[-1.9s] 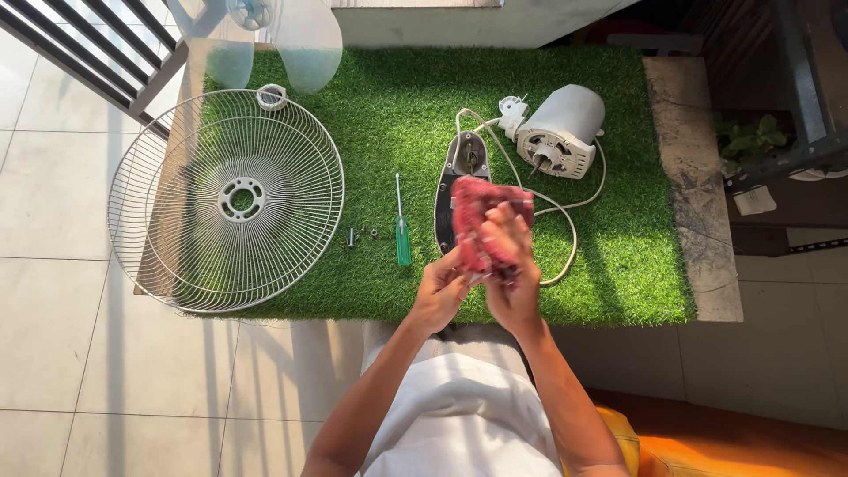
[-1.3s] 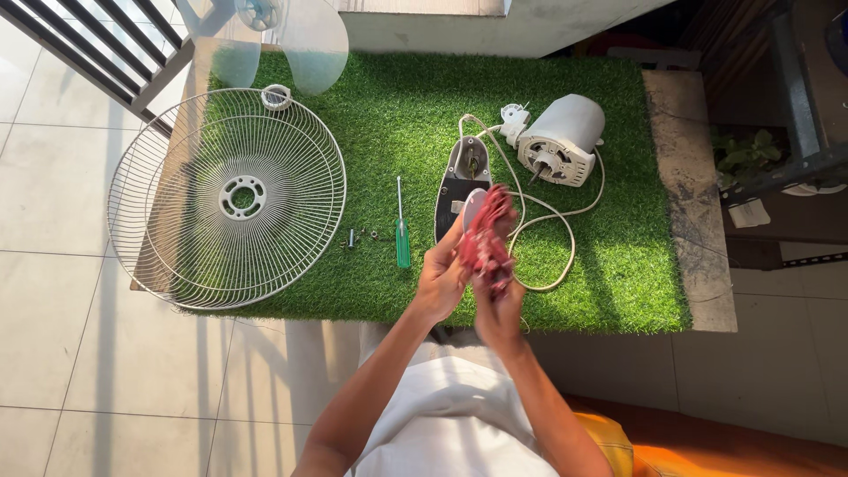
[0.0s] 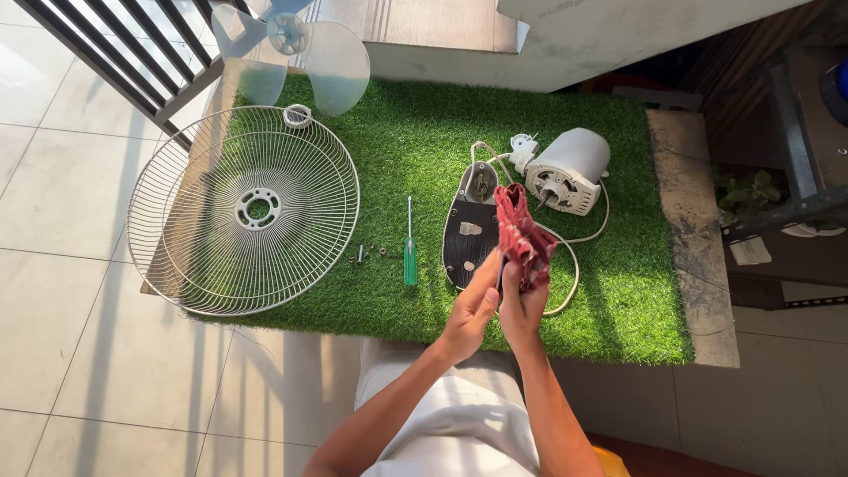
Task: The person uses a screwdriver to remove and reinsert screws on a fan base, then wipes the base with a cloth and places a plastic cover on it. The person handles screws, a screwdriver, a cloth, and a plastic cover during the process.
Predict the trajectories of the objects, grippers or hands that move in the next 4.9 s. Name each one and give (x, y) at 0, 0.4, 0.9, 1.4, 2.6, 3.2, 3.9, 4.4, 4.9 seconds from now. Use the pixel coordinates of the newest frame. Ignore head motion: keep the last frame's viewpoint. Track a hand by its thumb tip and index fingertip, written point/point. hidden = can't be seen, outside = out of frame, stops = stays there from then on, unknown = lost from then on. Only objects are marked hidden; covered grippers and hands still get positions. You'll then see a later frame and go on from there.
red plaid cloth: (523, 241) (511, 240) (481, 253) (481, 244) (492, 238) (462, 228) (497, 253) (502, 265) (500, 282)
white plastic cover: (502, 269) (500, 267) (498, 276) (524, 260) (531, 262) (520, 261) (522, 263) (539, 250) (558, 250)
left hand: (496, 291)/(503, 253) (482, 274)/(469, 237) (461, 269)/(468, 254) (482, 276)/(481, 263) (491, 284)/(493, 252) (471, 265)/(466, 250) (493, 290)/(493, 261) (496, 305)/(496, 275) (485, 298)/(489, 281)
right hand: (512, 266)/(515, 245) (507, 264)/(510, 247) (506, 271)/(521, 247) (540, 265)/(525, 246) (555, 271)/(527, 243) (552, 268)/(532, 236) (509, 282)/(529, 232) (522, 269)/(555, 238) (546, 266)/(580, 237)

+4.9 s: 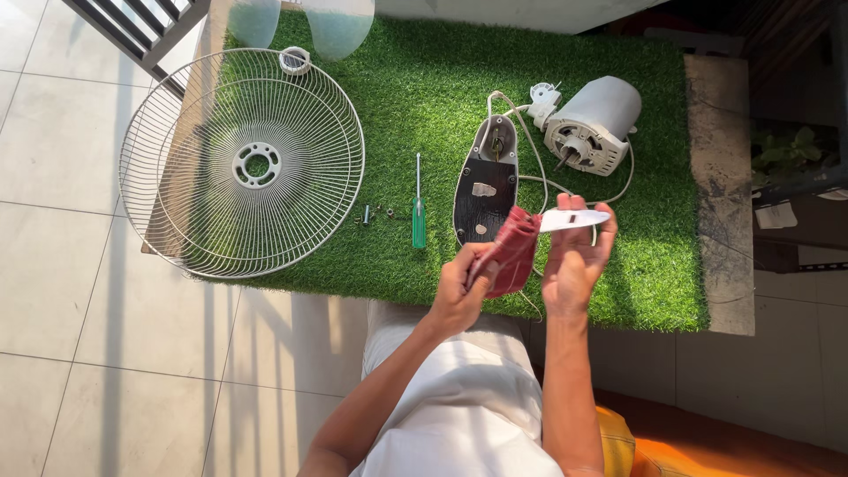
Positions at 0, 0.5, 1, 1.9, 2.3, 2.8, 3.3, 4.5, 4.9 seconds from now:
red plaid cloth: (510, 252) (522, 233) (508, 224) (509, 214) (510, 222) (497, 232) (492, 227) (489, 219) (501, 230)
white plastic cover: (574, 219) (548, 214) (541, 215) hidden hidden (523, 228) (515, 234) (504, 237) (526, 225)
left hand: (493, 268)/(498, 250) (521, 288)/(532, 254) (501, 286)/(517, 249) (506, 260)/(511, 219) (498, 252)/(501, 227) (482, 238)/(493, 236) (469, 234)/(485, 226) (470, 242)/(482, 231) (482, 262)/(491, 247)
right hand: (560, 236)/(599, 205) (542, 237)/(540, 199) (547, 239)/(535, 206) (531, 250)/(526, 210) (523, 250)/(535, 214) (503, 248)/(547, 201) (493, 256)/(531, 211) (497, 259)/(498, 235) (518, 250)/(525, 217)

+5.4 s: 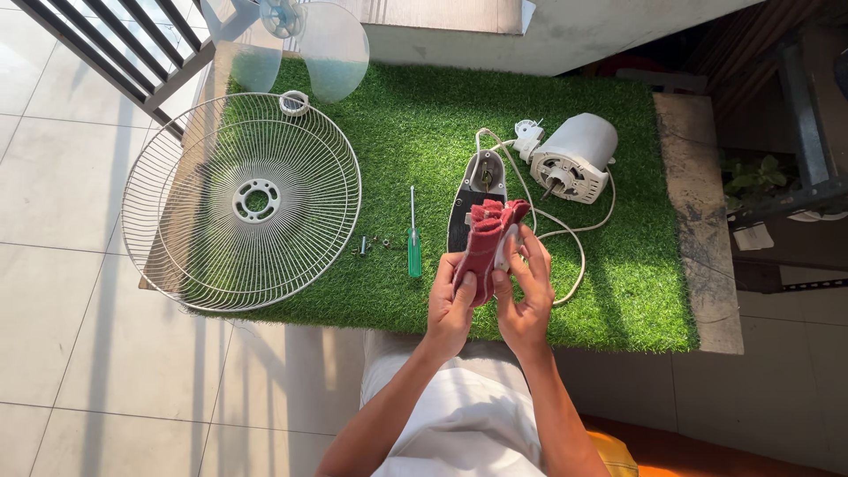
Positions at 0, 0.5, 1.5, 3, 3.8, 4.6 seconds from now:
red plaid cloth: (485, 244) (486, 241) (491, 248) (518, 265) (409, 166) (492, 198)
white plastic cover: (506, 249) (510, 242) (516, 230) (526, 231) (505, 239) hidden
left hand: (469, 275)/(476, 258) (478, 280)/(480, 269) (497, 290)/(493, 274) (499, 300)/(505, 278) (385, 163)/(392, 158) (486, 240)/(492, 216)
right hand: (495, 271)/(505, 240) (502, 270)/(502, 235) (519, 258)/(507, 233) (529, 250)/(517, 234) (516, 245)/(522, 225) (510, 192)/(485, 179)

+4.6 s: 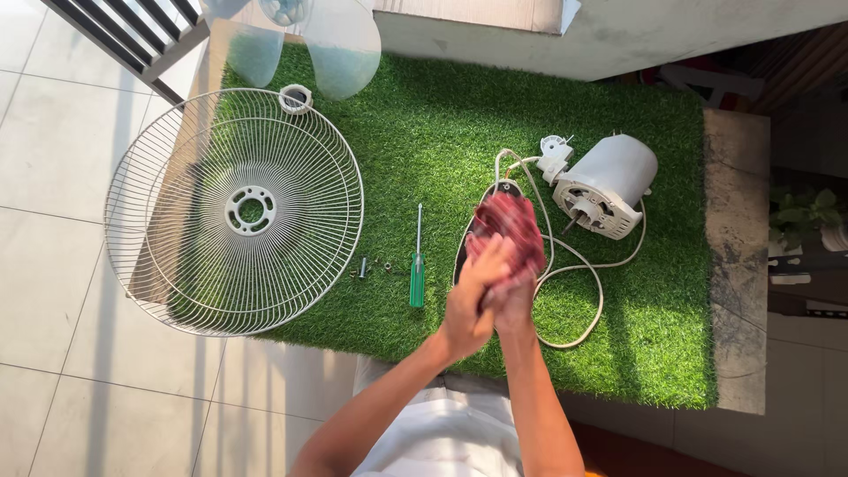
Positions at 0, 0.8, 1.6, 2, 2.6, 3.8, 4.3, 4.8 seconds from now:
red plaid cloth: (507, 238) (413, 151) (402, 166) stops
white plastic cover: hidden (538, 240) (506, 218) (498, 211) (504, 211) (508, 209) stops
black and white fan base: (477, 238) (477, 238) (477, 238) (477, 238) (486, 251) (494, 252) stops
left hand: (496, 288)/(506, 266) (384, 154)/(391, 143) (459, 194)/(455, 178) (478, 218)/(477, 205) (485, 220)/(480, 205) stops
right hand: (529, 229)/(502, 207) (549, 248)/(544, 214) (519, 227)/(535, 197) (515, 217)/(521, 188) (514, 220)/(526, 192) (528, 211)/(533, 192) (511, 225)/(534, 191) (510, 224)/(534, 192)

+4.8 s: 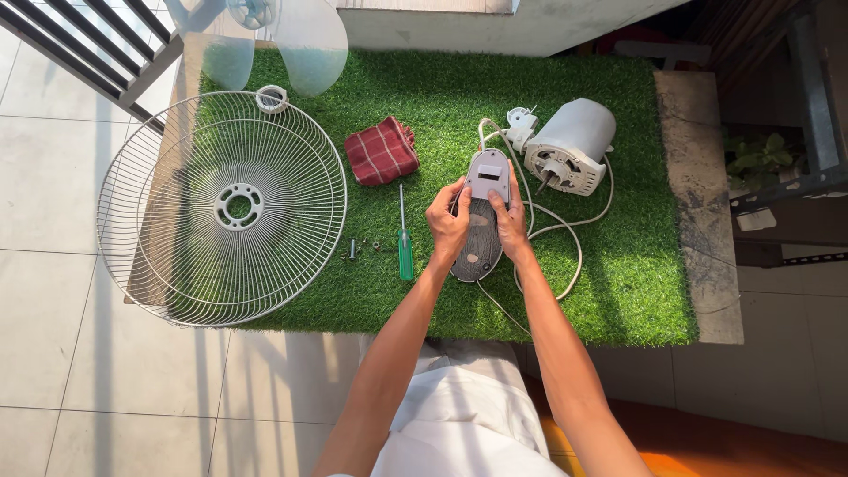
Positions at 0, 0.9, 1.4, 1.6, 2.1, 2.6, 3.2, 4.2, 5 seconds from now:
green-handled screwdriver: (404, 237) (404, 237) (404, 237) (404, 237) (404, 237) (404, 237) (394, 265) (427, 298) (479, 302)
small dark screw: hidden hidden hidden hidden hidden hidden hidden (341, 271) (417, 254)
left hand: (467, 189)/(464, 178) (469, 191)/(465, 177) (469, 204)/(460, 186) (466, 216)/(456, 196) (401, 241)/(400, 233) (345, 273)/(340, 262) (348, 266)/(344, 262) (346, 270)/(344, 268) (410, 255)/(417, 253)
right hand: (489, 193)/(508, 163) (491, 194)/(508, 166) (489, 204)/(504, 177) (494, 213)/(508, 187) (484, 226)/(484, 217) (400, 272)/(407, 241) (406, 289)/(407, 259) (470, 306)/(456, 288) (525, 318)/(509, 297)

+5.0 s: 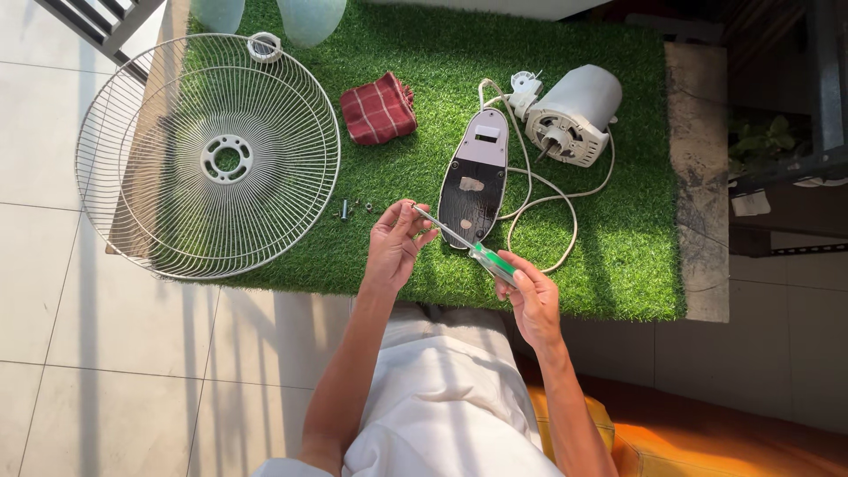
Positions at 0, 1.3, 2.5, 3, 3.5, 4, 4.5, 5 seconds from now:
green-handled screwdriver: (473, 249) (529, 221) (538, 217) (535, 208) (533, 205) (534, 177) (532, 163) (529, 163)
small dark screw: (412, 207) (512, 161) (516, 155) (513, 151) (511, 152) stops
left hand: (405, 207)/(412, 206) (481, 156)/(453, 128) (498, 152)/(471, 115) stops
right hand: (517, 273)/(502, 254) (537, 255)/(537, 231) (541, 246)/(548, 229) (537, 234)/(546, 217) (538, 226)/(548, 212) (540, 202)/(549, 186) (539, 174)/(553, 159) (530, 181)/(551, 170)

